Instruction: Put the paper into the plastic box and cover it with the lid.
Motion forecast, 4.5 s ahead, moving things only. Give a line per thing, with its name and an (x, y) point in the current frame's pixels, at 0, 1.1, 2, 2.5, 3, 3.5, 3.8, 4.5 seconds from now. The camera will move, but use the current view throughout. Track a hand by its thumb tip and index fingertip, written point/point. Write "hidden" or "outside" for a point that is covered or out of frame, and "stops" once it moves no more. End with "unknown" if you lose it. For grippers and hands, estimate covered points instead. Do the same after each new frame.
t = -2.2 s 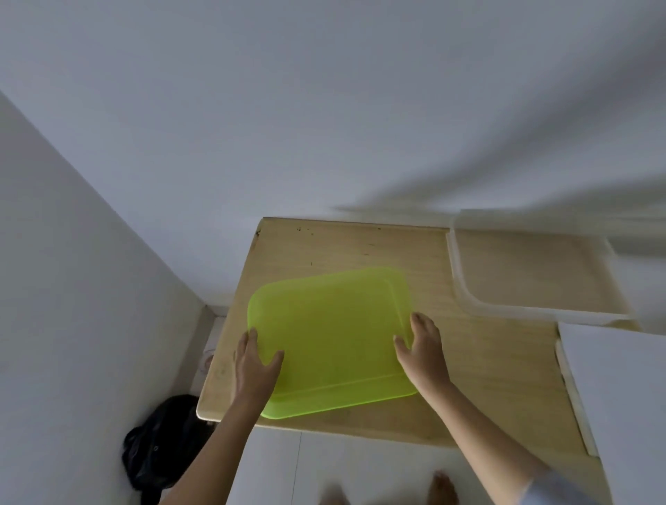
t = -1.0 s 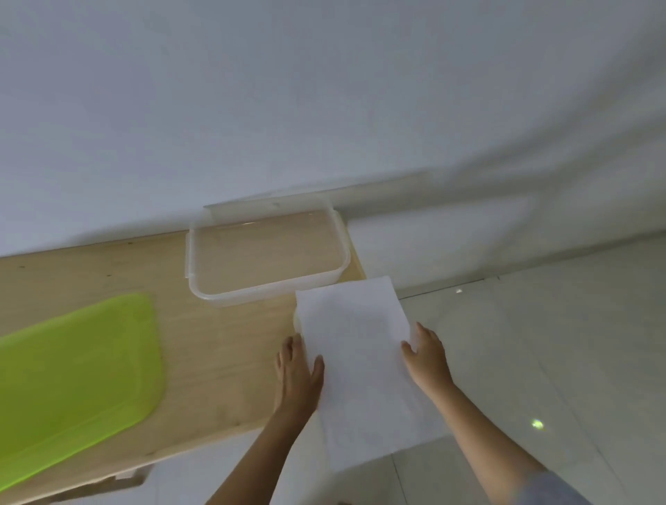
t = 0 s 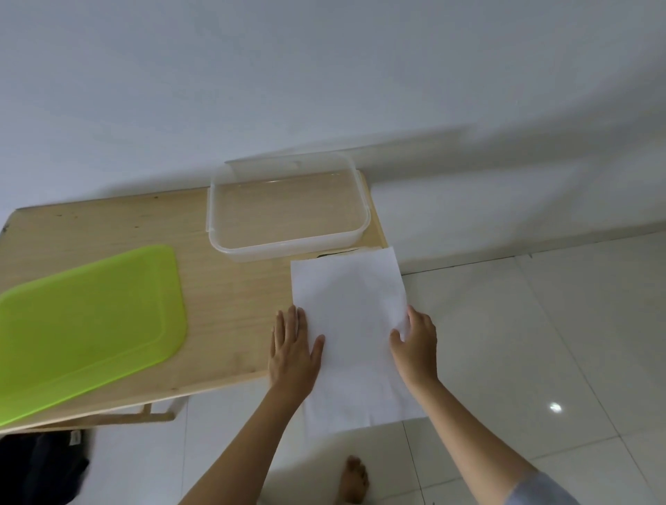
white paper stack: (354, 335) (343, 335) (329, 332) (334, 335) (336, 339) (335, 336) (341, 334) (307, 241)
left hand: (323, 331)/(293, 304) (308, 336)/(285, 316) (301, 334)/(279, 317) (301, 334)/(279, 319) (300, 334)/(279, 319) (303, 339)/(278, 307) (309, 329)/(279, 303) (273, 244)/(241, 219)
right hand: (398, 330)/(402, 309) (386, 330)/(390, 315) (374, 331)/(385, 312) (374, 330)/(387, 313) (375, 326)/(384, 326) (380, 322)/(389, 289) (388, 323)/(394, 286) (354, 219)/(360, 184)

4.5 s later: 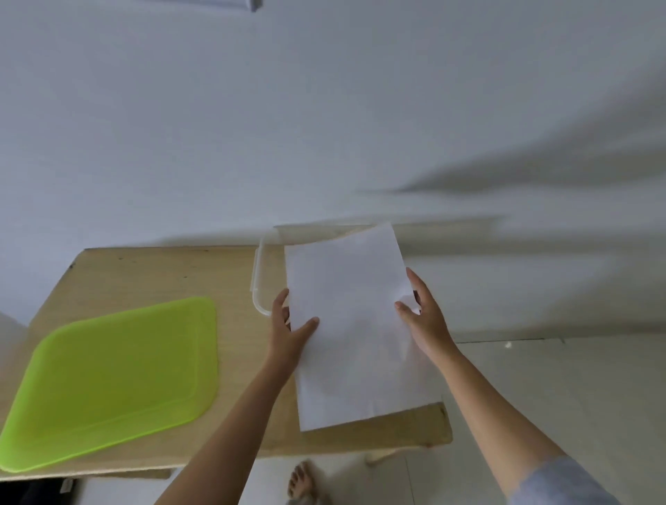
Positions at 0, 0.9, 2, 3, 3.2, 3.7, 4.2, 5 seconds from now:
white paper stack: (356, 325) (338, 285) (333, 272) (328, 281) (325, 282) (321, 276) (329, 281) (329, 281)
left hand: (316, 317)/(288, 288) (284, 252)/(280, 232) (283, 283)/(261, 257) (298, 284)/(282, 258) (304, 290)/(286, 265) (294, 272)/(280, 255) (130, 302)/(113, 294) (33, 396)/(6, 396)
right hand: (397, 301)/(404, 268) (361, 254)/(349, 229) (383, 257)/(383, 240) (364, 281)/(367, 264) (351, 287)/(363, 266) (347, 278)/(355, 260) (222, 273)/(227, 253) (164, 358)/(196, 335)

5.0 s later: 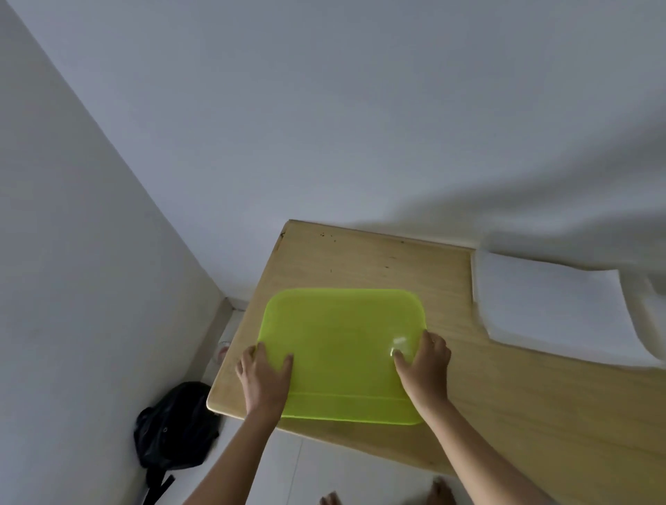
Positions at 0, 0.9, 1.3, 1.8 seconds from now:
green plastic lid: (342, 354) (563, 299) stops
left hand: (290, 354)/(263, 346) (521, 295)/(482, 273) (528, 292)/(484, 262) (530, 297)/(487, 261)
right hand: (399, 350)/(422, 332) (640, 303)/(665, 287) (642, 304)/(662, 285) (647, 307)/(663, 288)

